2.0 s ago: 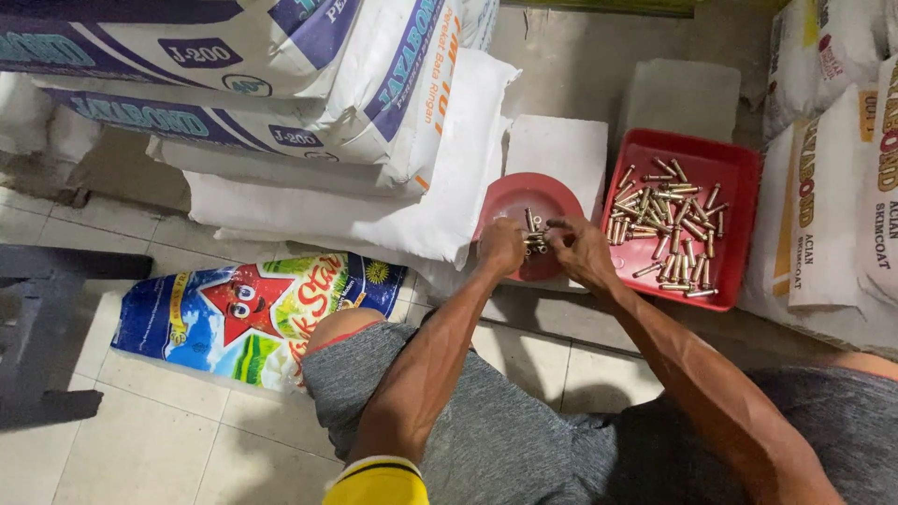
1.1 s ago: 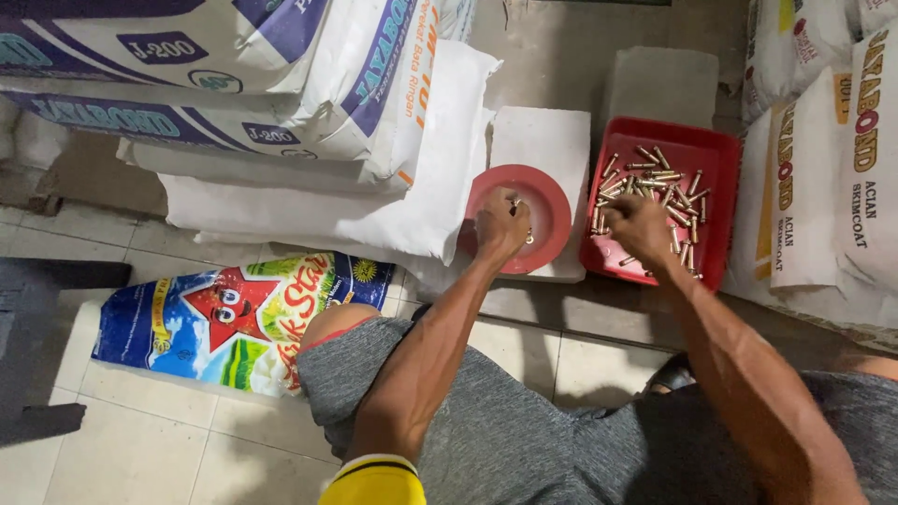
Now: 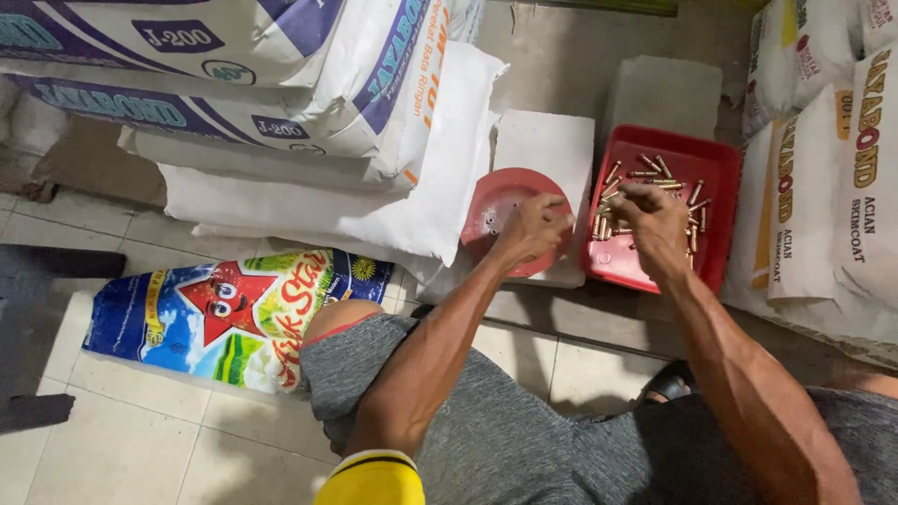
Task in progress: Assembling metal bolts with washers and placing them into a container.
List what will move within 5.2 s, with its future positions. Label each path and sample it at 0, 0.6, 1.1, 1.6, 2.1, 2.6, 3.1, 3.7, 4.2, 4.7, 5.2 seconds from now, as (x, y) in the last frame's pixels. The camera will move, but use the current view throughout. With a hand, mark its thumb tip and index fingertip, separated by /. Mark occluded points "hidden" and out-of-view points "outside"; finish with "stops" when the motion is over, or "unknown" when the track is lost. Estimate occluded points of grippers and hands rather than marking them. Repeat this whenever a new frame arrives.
left hand: (570, 217)/(561, 200) (547, 206)/(550, 203) (527, 217)/(531, 206) (518, 216)/(522, 200) (513, 218)/(525, 210) (524, 217)/(530, 213) (523, 221)/(531, 219) (520, 217)/(530, 209) (528, 225)/(536, 215) (507, 205)/(509, 199) (506, 208)/(509, 212)
right hand: (611, 204)/(619, 188) (566, 192)/(566, 183) (557, 205)/(555, 196) (542, 209)/(540, 197) (543, 215)/(544, 202) (551, 204)/(556, 221) (548, 199)/(554, 222) (568, 186)/(554, 223) (552, 214)/(556, 210) (626, 228)/(625, 217) (537, 237)/(525, 233)

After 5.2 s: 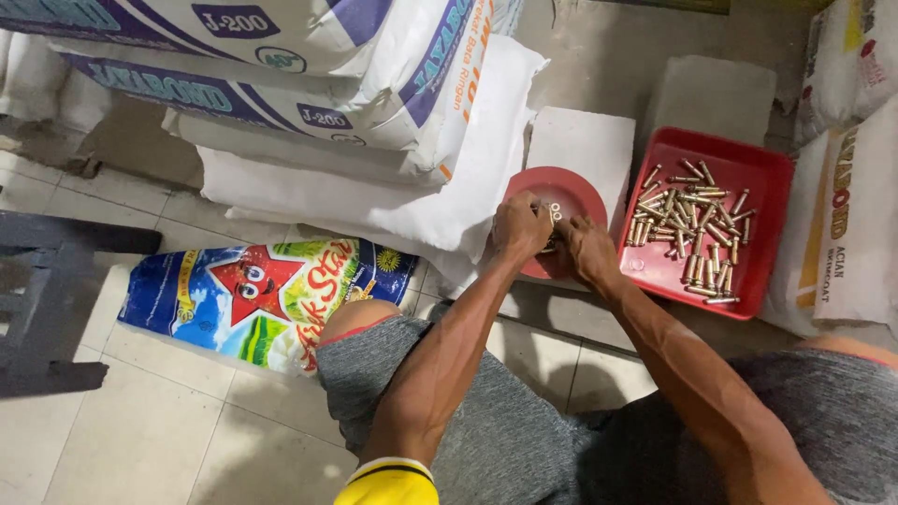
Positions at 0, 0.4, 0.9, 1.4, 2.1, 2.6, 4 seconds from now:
brass anchor bolt: hidden hidden (544, 228) (542, 210) (534, 205) (549, 211) (538, 212)
left hand: (540, 207)/(543, 211) (537, 219)/(534, 231) (539, 235)/(536, 229) (550, 220)/(547, 211) (543, 216)/(544, 209) (555, 220)/(550, 209) (545, 218)/(537, 209)
right hand: (568, 237)/(556, 233) (561, 240)/(558, 239) (585, 238)/(570, 212) (564, 214)/(558, 203) (575, 236)/(574, 234) (549, 213)/(559, 206) (558, 242)/(557, 249)

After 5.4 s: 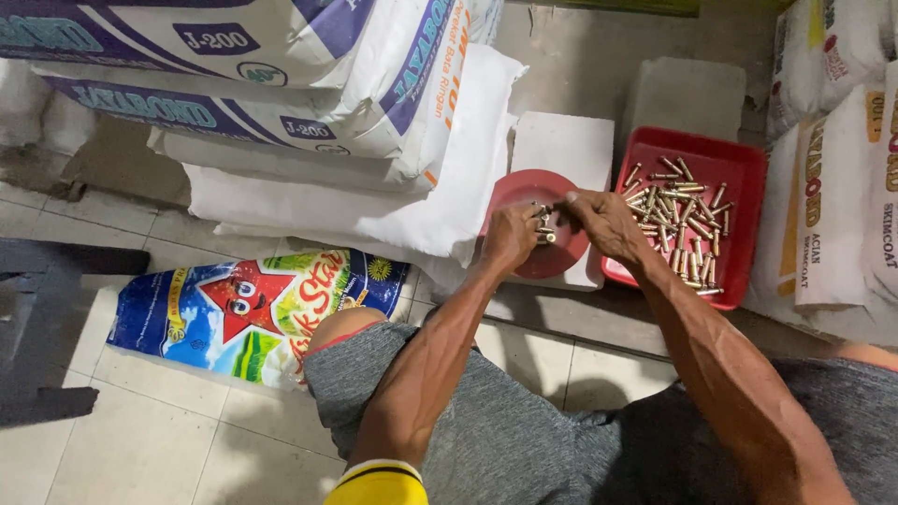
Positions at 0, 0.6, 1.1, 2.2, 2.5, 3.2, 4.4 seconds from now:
brass anchor bolt: hidden hidden hidden (533, 214) (521, 210) (543, 204) (536, 170)
left hand: (542, 223)/(546, 211) (537, 223)/(544, 211) (517, 214)/(516, 203) (538, 229)/(535, 225) (528, 227)/(529, 223) (537, 217)/(539, 213) (544, 186)/(544, 185)
right hand: (563, 193)/(566, 226) (552, 210)/(553, 194) (651, 222)/(673, 216) (549, 207)/(549, 211) (567, 226)/(558, 234) (544, 207)/(554, 200) (554, 229)/(547, 227)

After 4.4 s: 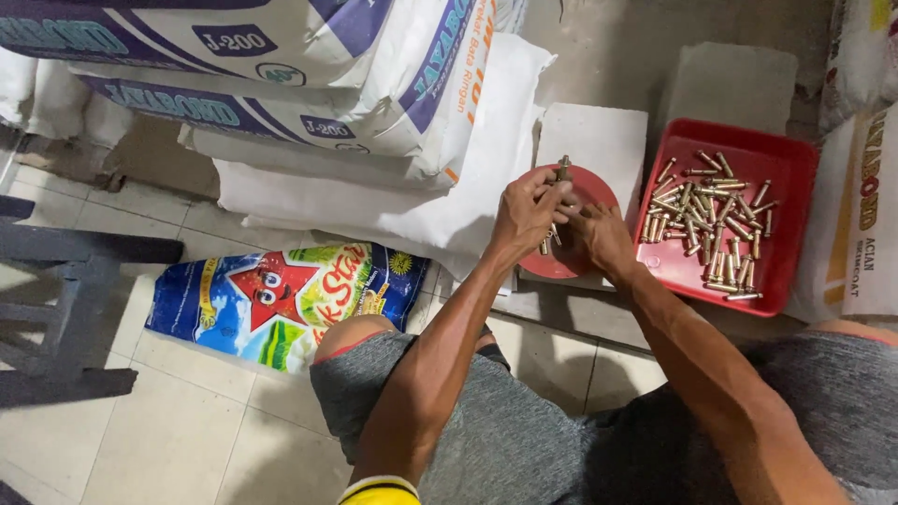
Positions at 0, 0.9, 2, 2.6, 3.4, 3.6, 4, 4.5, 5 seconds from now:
brass anchor bolt: (561, 170) (577, 197) (582, 180) (580, 191) hidden hidden hidden hidden hidden
brass anchor bolt: hidden hidden hidden hidden hidden (547, 199) (565, 208) (548, 202) (545, 197)
left hand: (569, 186)/(569, 185) (575, 210)/(578, 203) (576, 199)/(582, 191) (575, 204)/(581, 194) (560, 193)/(552, 184) (557, 195)/(558, 197) (547, 203)/(553, 208) (546, 215)/(546, 210) (549, 212)/(543, 200)
right hand: (580, 228)/(572, 226) (594, 196)/(585, 183) (640, 160)/(608, 190) (632, 161)/(616, 185) (598, 237)/(597, 231) (570, 247)/(565, 235) (574, 217)/(571, 206) (577, 208)/(572, 204) (588, 218)/(585, 209)

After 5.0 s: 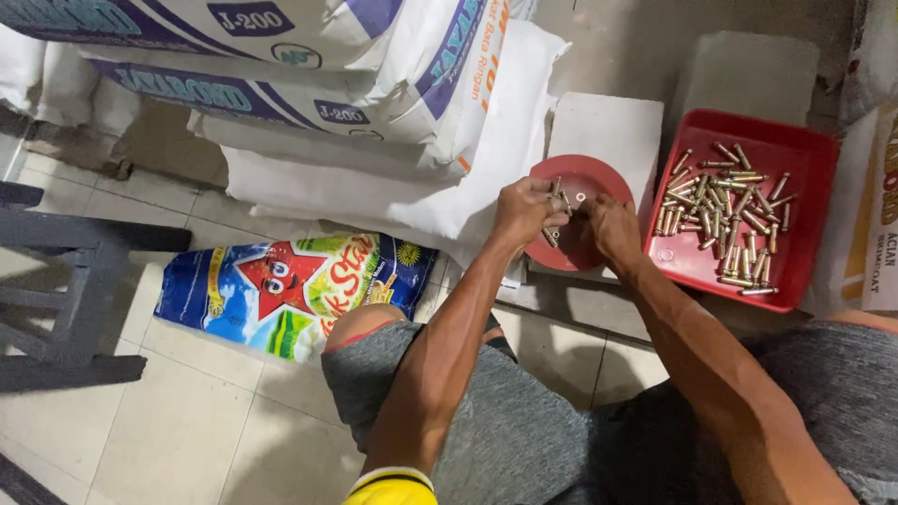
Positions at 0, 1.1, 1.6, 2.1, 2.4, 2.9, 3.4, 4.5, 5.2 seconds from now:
brass anchor bolt: (556, 188) (556, 182) (557, 186) (581, 187) (590, 194) (604, 188) (611, 188) (628, 188) hidden
left hand: (559, 203)/(553, 192) (557, 194)/(559, 185) (555, 195)/(559, 189) (571, 201)/(578, 193) (583, 202)/(589, 192) (598, 197)/(605, 187) (608, 197)/(613, 189) (623, 201)/(631, 195) (600, 178)/(596, 165)
right hand: (597, 211)/(595, 201) (584, 189)/(572, 170) (565, 226)/(557, 214) (590, 186)/(588, 178) (603, 186)/(613, 197) (620, 177)/(630, 199) (631, 179)/(640, 201) (668, 171)/(653, 216) (689, 221)/(691, 216)

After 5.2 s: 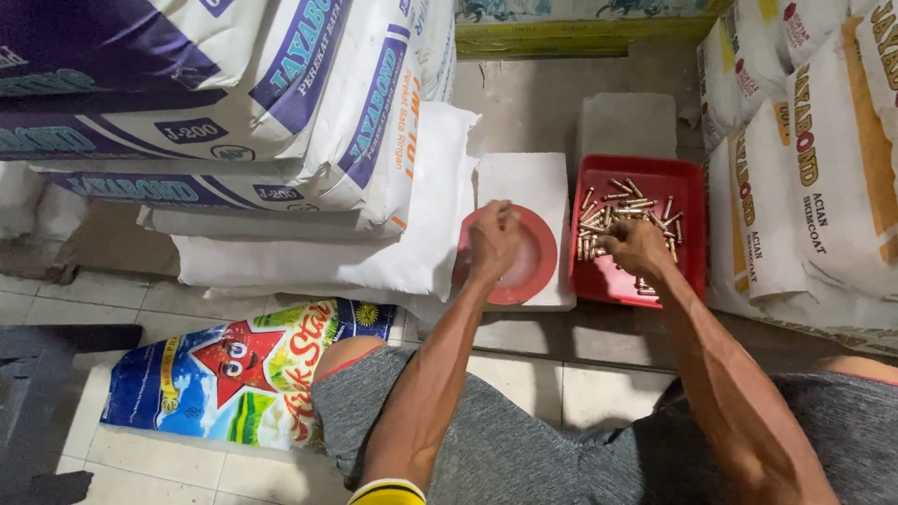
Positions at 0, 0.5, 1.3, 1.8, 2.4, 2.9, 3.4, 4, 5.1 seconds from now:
brass anchor bolt: hidden hidden hidden (520, 237) (501, 222) (493, 218) (509, 225) (505, 230) (498, 209)
left hand: (516, 216)/(512, 206) (497, 268)/(502, 249) (497, 268)/(500, 268) (522, 231)/(516, 231) (512, 235)/(505, 230) (505, 229)/(499, 222) (512, 232)/(515, 227) (506, 235)/(509, 226) (500, 219)/(503, 204)
right hand: (599, 243)/(602, 238) (554, 266)/(549, 249) (524, 260)/(523, 263) (527, 243)/(524, 237) (532, 265)/(531, 266) (526, 261)/(527, 262) (514, 214)/(523, 211) (516, 228)/(509, 222) (513, 282)/(513, 279)

